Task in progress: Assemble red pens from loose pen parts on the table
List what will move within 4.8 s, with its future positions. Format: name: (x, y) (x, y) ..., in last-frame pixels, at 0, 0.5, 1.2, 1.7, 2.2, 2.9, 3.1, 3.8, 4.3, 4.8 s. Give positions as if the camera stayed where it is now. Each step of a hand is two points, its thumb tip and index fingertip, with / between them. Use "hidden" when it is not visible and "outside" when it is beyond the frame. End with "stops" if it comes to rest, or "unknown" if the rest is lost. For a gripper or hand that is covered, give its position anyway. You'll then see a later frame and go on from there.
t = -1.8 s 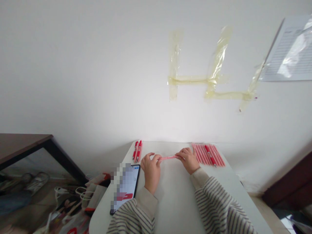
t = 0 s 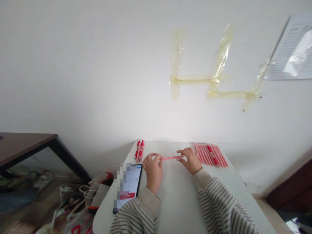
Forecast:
left hand: (161, 161)/(162, 158) (161, 162)/(163, 159) (163, 162)/(164, 161) (164, 163)/(165, 162) (164, 164)/(165, 163) (164, 165)/(166, 165) (165, 165)/(166, 165) (163, 161)/(163, 161) (162, 162)/(164, 163) (162, 161)/(163, 160)

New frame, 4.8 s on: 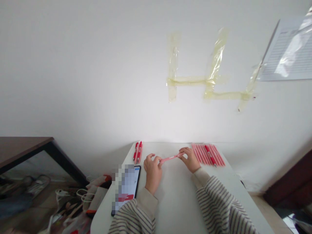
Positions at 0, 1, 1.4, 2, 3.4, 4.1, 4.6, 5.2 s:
slim pink pen: (171, 158) (178, 158) (183, 159) (184, 160) (184, 160) (187, 154) (205, 148) hidden
left hand: (160, 162)/(162, 161) (168, 166)/(167, 161) stops
right hand: (177, 154)/(179, 155) (186, 148)/(186, 149) (191, 144)/(188, 150) (189, 147)/(189, 152) (189, 146)/(189, 150) (184, 150)/(185, 148) (205, 148)/(205, 149) (208, 151)/(206, 151)

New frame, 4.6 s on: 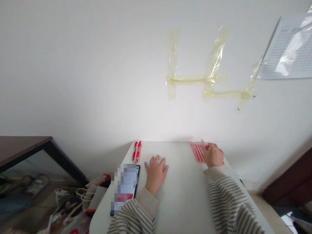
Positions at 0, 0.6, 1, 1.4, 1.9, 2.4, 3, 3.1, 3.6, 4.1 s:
clear pen barrel with red grip: (138, 152) (138, 152) (138, 152) (138, 152) (138, 152) (142, 150) (145, 147) (145, 148) (144, 149) (157, 151)
left hand: (166, 166)/(165, 159) (166, 166)/(165, 160) (166, 166)/(165, 160) (167, 166)/(165, 159) (164, 166)/(163, 159) (138, 150)/(137, 150) (142, 147)/(142, 150) (142, 148)/(142, 150) (141, 147)/(140, 149) (155, 152)/(156, 152)
right hand: (205, 147)/(205, 148) (207, 149)/(206, 150) (204, 148)/(204, 145) (182, 156)/(178, 150) (178, 161)/(174, 156) (178, 161)/(174, 156) (178, 161)/(174, 156) (178, 161)/(174, 156) (178, 161)/(174, 156) (179, 159)/(176, 153)

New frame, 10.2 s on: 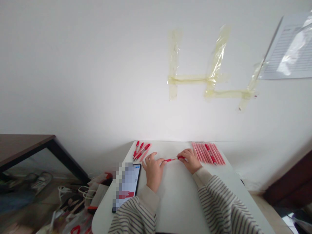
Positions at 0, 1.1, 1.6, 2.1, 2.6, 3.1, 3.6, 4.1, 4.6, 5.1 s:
clear pen barrel with red grip: (168, 161) (168, 160) (169, 161) (169, 160) (167, 159) (164, 157) (162, 158) (163, 161) stops
red pen cap end: (181, 158) (181, 159) (181, 160) (182, 158) (183, 155) (185, 153) (184, 157) stops
right hand: (179, 158)/(177, 157) (178, 159)/(176, 157) (178, 159)/(175, 158) (179, 159)/(177, 158) (181, 156)/(179, 155) (183, 154)/(181, 153) (182, 158)/(179, 157) (181, 159)/(178, 157) (179, 156)/(176, 153) (180, 156)/(178, 156)

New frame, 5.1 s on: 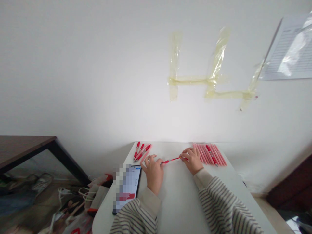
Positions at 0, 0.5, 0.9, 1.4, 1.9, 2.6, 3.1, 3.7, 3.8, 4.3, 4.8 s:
thin red ink refill: (174, 159) (177, 156) (177, 157) (176, 159) (173, 163) (167, 159) stops
left hand: (163, 164)/(164, 163) (160, 163)/(160, 163) (158, 163)/(157, 163) (159, 162)/(158, 161) (167, 168)/(168, 166) (164, 165)/(164, 165) (165, 165)/(163, 164) (159, 162)/(159, 162) (163, 162)/(162, 161) (169, 165)/(169, 163) (167, 164)/(168, 163)

